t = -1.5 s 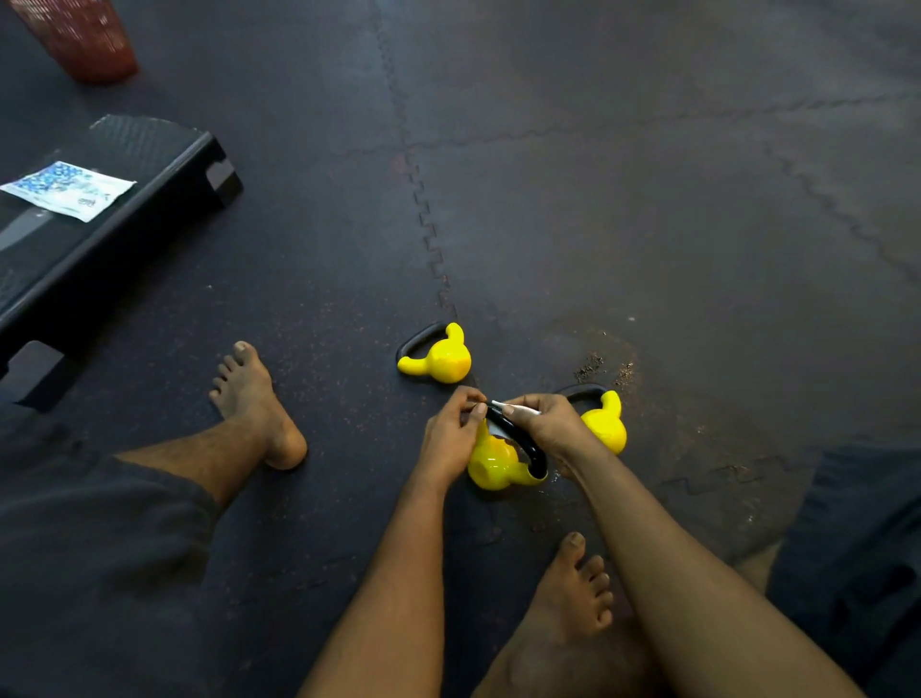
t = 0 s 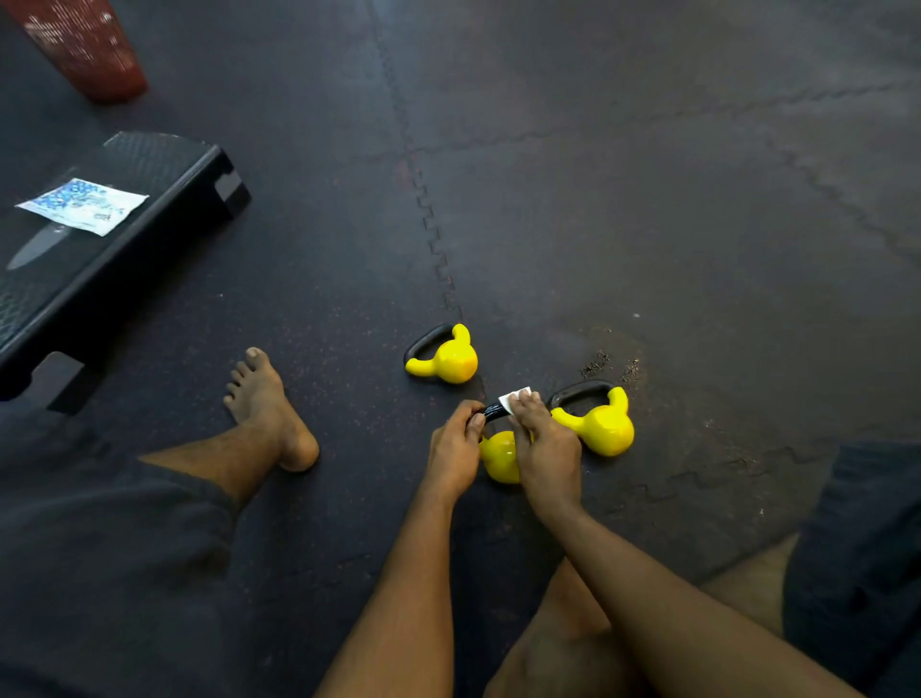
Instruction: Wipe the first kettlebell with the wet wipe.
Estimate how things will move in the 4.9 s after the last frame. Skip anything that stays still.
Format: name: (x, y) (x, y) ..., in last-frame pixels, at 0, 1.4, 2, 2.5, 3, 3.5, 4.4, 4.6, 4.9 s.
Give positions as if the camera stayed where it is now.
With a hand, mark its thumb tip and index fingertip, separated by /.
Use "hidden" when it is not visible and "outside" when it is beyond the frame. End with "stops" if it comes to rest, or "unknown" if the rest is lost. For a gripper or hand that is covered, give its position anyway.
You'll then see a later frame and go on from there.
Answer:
yellow kettlebell with black handle: (501, 446) (503, 446) (513, 449) stops
white wet wipe: (514, 399) (528, 400) (520, 399) (518, 399) (522, 405) (526, 411) (529, 415) (541, 416) (579, 421)
left hand: (479, 416)/(487, 413) (476, 429)/(490, 413) (494, 423)/(495, 421) (493, 422)/(494, 423) (507, 430)/(503, 428) (504, 428)/(500, 427) (500, 429)/(500, 436) (501, 429)/(503, 437) (490, 434)/(494, 444)
right hand: (520, 420)/(521, 395) (520, 418)/(525, 396) (528, 407)/(526, 391) (530, 398)/(519, 402) (531, 412)/(529, 425) (538, 406)/(527, 409) (535, 422)/(534, 408) (544, 423)/(547, 408) (577, 421)/(572, 412)

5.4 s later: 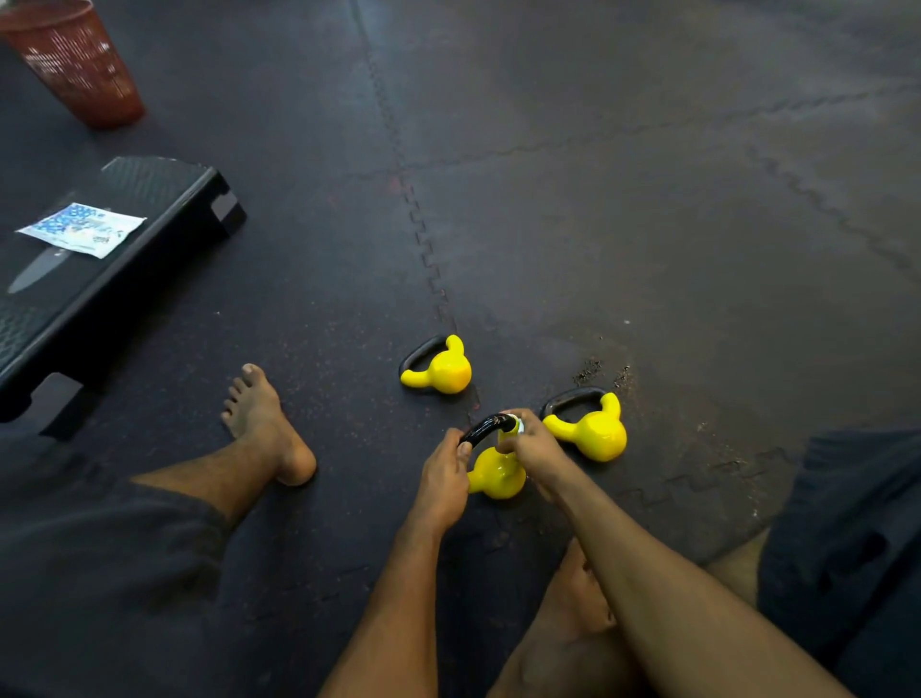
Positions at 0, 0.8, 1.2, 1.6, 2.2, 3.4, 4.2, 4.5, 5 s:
white wet wipe: (514, 423) (515, 423) (510, 428) (510, 431) (507, 431) (507, 443) (519, 426) (525, 419) (528, 425)
left hand: (466, 444)/(471, 454) (473, 444)/(475, 452) (466, 448)/(470, 457) (465, 447)/(468, 455) (462, 447)/(466, 456) (466, 436)/(467, 450) (472, 429)/(473, 441) stops
right hand: (501, 451)/(499, 423) (475, 468)/(510, 421) (496, 465)/(494, 431) (494, 470)/(500, 425) (492, 468)/(492, 427) (493, 456)/(519, 419) (512, 457)/(500, 437) (531, 449)/(522, 437) (528, 429)/(522, 421)

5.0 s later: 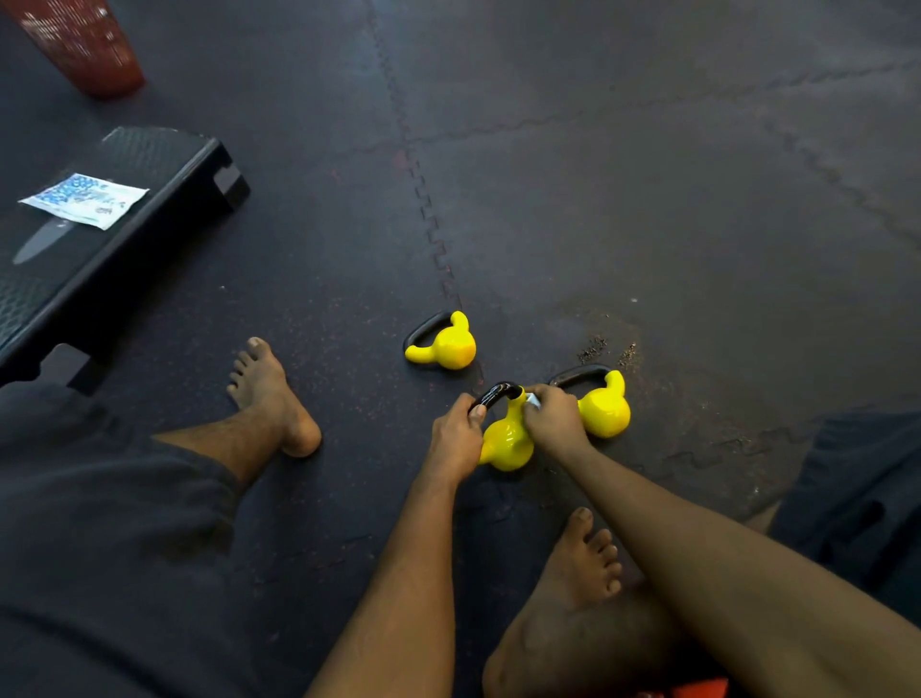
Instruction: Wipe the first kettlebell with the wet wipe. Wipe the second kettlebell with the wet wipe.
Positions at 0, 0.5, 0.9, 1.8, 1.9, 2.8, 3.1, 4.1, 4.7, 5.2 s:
white wet wipe: (532, 400) (528, 410) (525, 447) (542, 403) (537, 397) (533, 401) (525, 412) (516, 382) (523, 412) (510, 422)
left hand: (479, 407)/(480, 419) (488, 411)/(485, 402) (489, 401)/(503, 381) (508, 394)/(493, 408) (509, 391)/(491, 412) (511, 386)/(498, 414) (514, 392)/(499, 419) (517, 400)/(503, 422) (507, 392)/(499, 414) (462, 405)/(466, 431)
right hand: (533, 404)/(526, 397) (536, 419)/(519, 406) (518, 474)/(510, 441) (529, 412)/(529, 388) (525, 406)/(526, 382) (536, 399)/(532, 388) (539, 408)/(530, 409) (536, 387)/(515, 377) (526, 419)/(516, 407) (511, 420)/(510, 413)

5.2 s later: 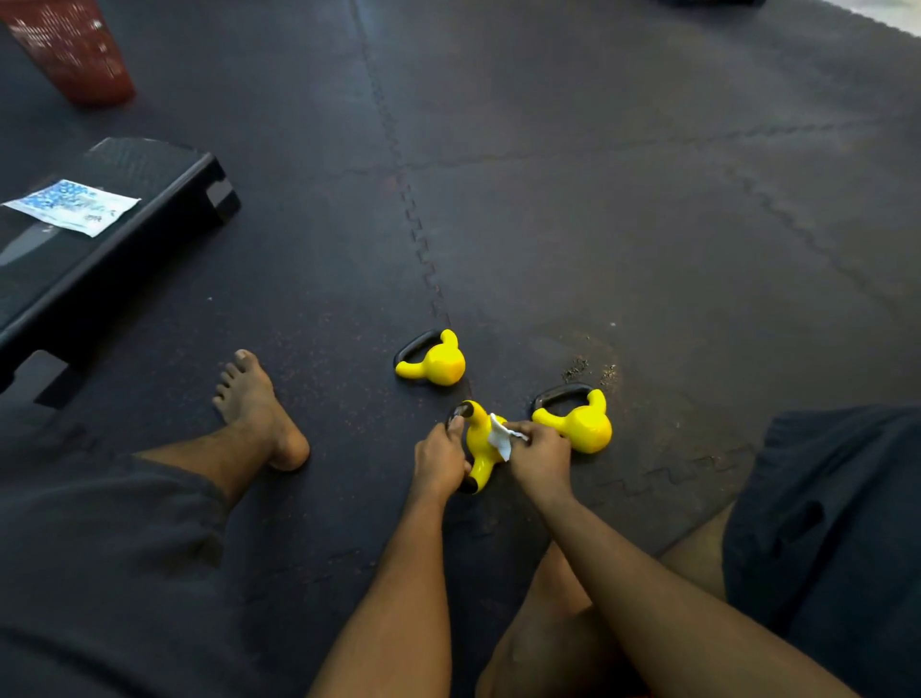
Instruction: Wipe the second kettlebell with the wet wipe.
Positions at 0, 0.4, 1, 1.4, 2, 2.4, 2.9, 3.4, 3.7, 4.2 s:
yellow kettlebell with black handle: (479, 446) (459, 438) (417, 437) stops
yellow kettlebell with black handle: (580, 422) (580, 422) (580, 422) (580, 422) (579, 420) (585, 426) (507, 461) (521, 445) (515, 445) (517, 460)
white wet wipe: (501, 436) (491, 421) (480, 428) (554, 402) (602, 396) (608, 398) (561, 429) (558, 414) (537, 424) (555, 423)
left hand: (454, 419)/(457, 445) (422, 410)/(422, 434) (389, 429)/(371, 431) (493, 382)/(489, 384) (548, 413)/(532, 399) (557, 424)/(535, 401) (476, 444)/(485, 419) (509, 402)/(514, 397) (501, 407)/(509, 399) (495, 430)/(510, 416)
right hand: (502, 434)/(500, 428) (502, 424)/(493, 412) (496, 434)/(485, 422) (573, 403)/(559, 389) (618, 403)/(611, 390) (626, 409)/(615, 393) (578, 437)/(564, 421) (564, 422)/(558, 406) (545, 430)/(537, 424) (558, 431)/(551, 423)

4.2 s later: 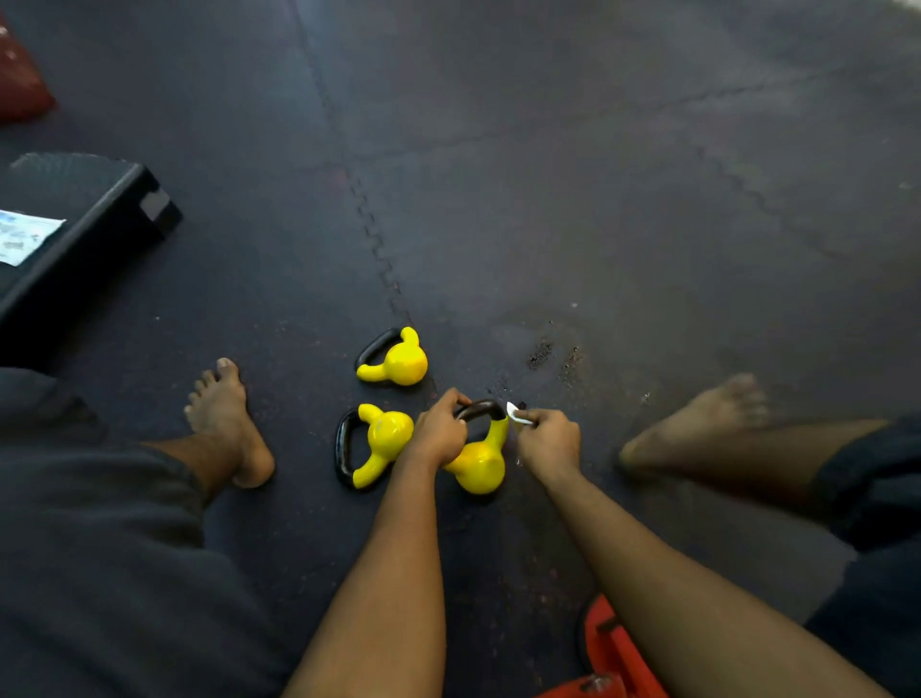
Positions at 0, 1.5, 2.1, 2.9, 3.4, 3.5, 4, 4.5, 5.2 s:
white wet wipe: (517, 413) (519, 435) (499, 439) (499, 438) (515, 447) (514, 447) (506, 423) (492, 437) (507, 442)
left hand: (457, 427)/(471, 410) (468, 422)/(462, 430) (466, 429)/(464, 431) (466, 427)/(464, 431) (467, 423)/(463, 431) (464, 422)/(461, 431) (455, 415)/(456, 425) (478, 417)/(482, 416) (472, 419)/(476, 416)
right hand: (519, 421)/(513, 413) (516, 432)/(514, 427) (492, 451)/(486, 438) (483, 452)/(489, 438) (502, 444)/(505, 450) (512, 438)/(509, 446) (516, 435)/(502, 417) (504, 459)/(495, 443) (517, 485)/(497, 451)

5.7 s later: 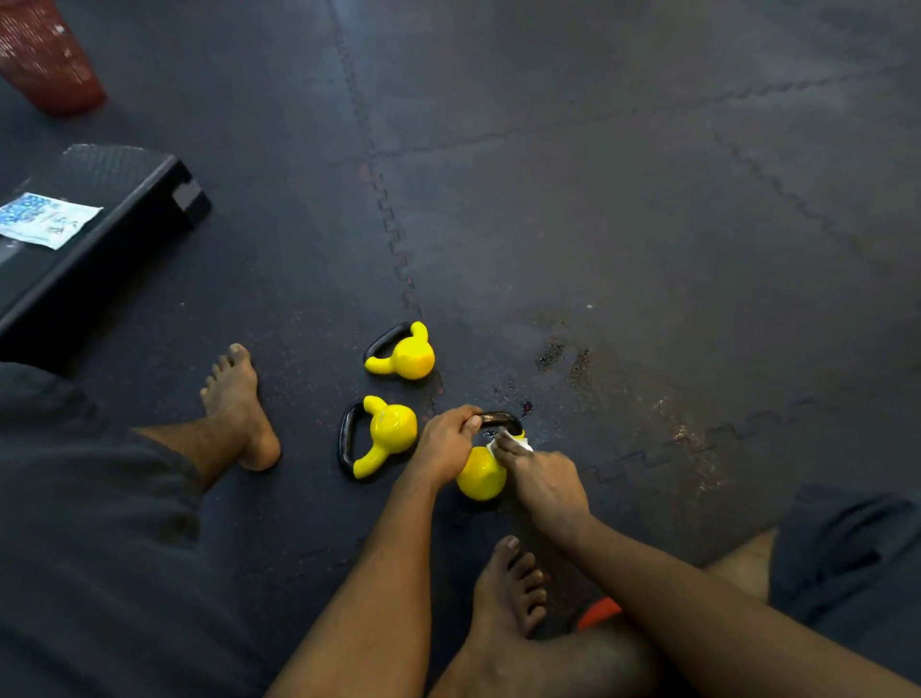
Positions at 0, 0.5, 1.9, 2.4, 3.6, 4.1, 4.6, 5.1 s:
white wet wipe: (509, 443) (515, 448) (523, 429) (516, 431) (509, 424) (511, 427) (506, 419) (521, 428)
left hand: (473, 418)/(478, 415) (477, 420)/(481, 418) (475, 429)/(480, 422) (476, 437)/(481, 442) (468, 434)/(473, 438) (467, 433)/(472, 439) (471, 437)/(475, 440) (479, 435)/(485, 439)
right hand: (514, 474)/(493, 443) (522, 470)/(496, 442) (530, 440)/(518, 417) (527, 441)/(504, 434) (509, 452)/(508, 415) (508, 451)/(509, 423) (520, 427)/(498, 420) (532, 439)/(514, 417)

